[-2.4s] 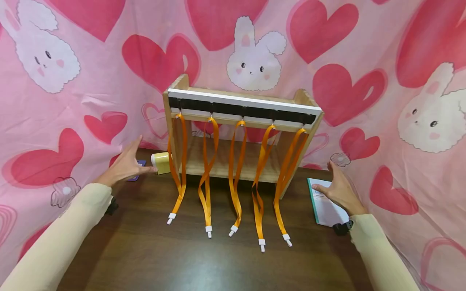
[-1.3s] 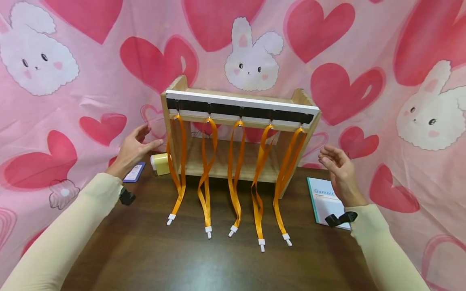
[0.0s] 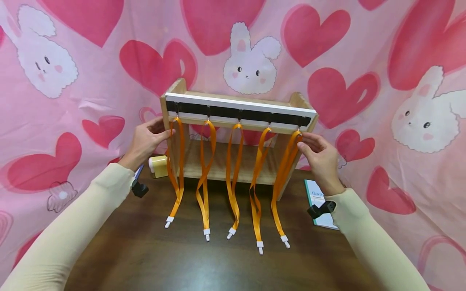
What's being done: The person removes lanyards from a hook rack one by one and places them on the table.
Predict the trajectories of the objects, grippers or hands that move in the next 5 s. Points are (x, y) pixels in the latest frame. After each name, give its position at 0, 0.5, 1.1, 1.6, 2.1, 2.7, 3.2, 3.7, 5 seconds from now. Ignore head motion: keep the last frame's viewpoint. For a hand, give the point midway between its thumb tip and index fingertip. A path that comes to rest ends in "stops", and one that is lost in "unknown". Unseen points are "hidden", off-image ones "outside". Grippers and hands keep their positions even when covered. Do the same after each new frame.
orange lanyard with white clip: (278, 182) (279, 182) (278, 182) (280, 184) (281, 185) (284, 185) (297, 185) (305, 191) (293, 222)
right hand: (301, 137) (296, 134) (296, 132) (298, 134) (299, 135) (302, 136) (316, 133) (322, 146) (289, 209)

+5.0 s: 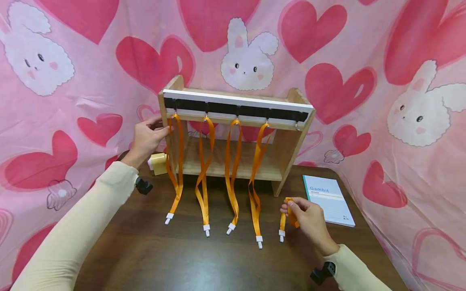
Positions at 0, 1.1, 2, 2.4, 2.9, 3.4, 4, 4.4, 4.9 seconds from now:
right hand: (287, 204) (291, 190) (290, 195) (290, 193) (292, 190) (301, 176) (327, 147) (334, 131) (331, 121)

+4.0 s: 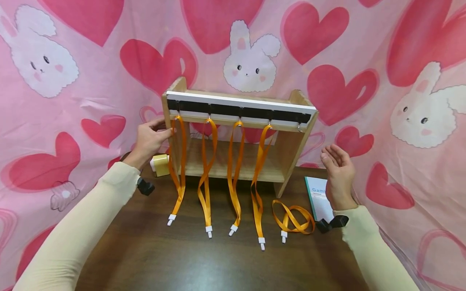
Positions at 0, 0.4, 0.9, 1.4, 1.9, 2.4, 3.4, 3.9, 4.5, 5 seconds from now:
right hand: (330, 149) (337, 133) (334, 122) (307, 122) (283, 127) (276, 130) (262, 131) stops

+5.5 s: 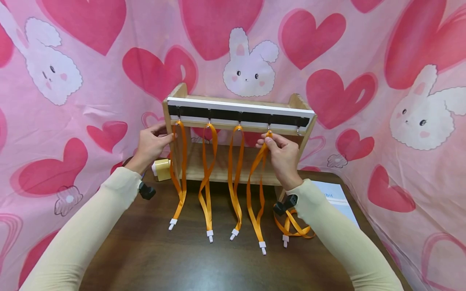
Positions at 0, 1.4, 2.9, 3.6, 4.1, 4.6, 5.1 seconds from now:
orange lanyard with white clip: (255, 185) (264, 199) (264, 222) (258, 222) stops
right hand: (264, 135) (279, 158) (260, 209) (255, 200) (259, 195) stops

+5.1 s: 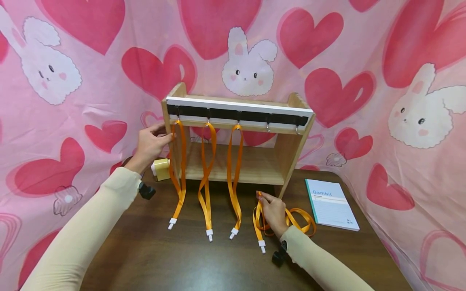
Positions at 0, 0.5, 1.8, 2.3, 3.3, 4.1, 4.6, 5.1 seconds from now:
right hand: (260, 195) (260, 195) (260, 189) (266, 178) (272, 136) (245, 131) (238, 130) (237, 129)

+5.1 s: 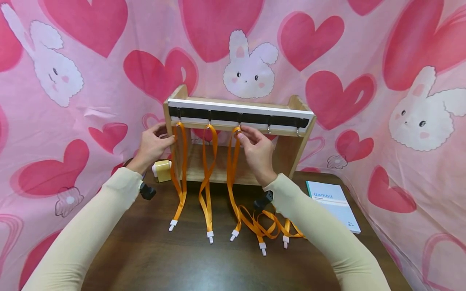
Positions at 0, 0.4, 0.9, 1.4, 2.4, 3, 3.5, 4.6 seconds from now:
orange lanyard with white clip: (230, 182) (229, 182) (226, 183) (228, 184) (229, 197) (233, 212) (223, 224) (223, 223)
right hand: (238, 130) (232, 134) (228, 132) (234, 138) (235, 170) (232, 202) (223, 211) (232, 205)

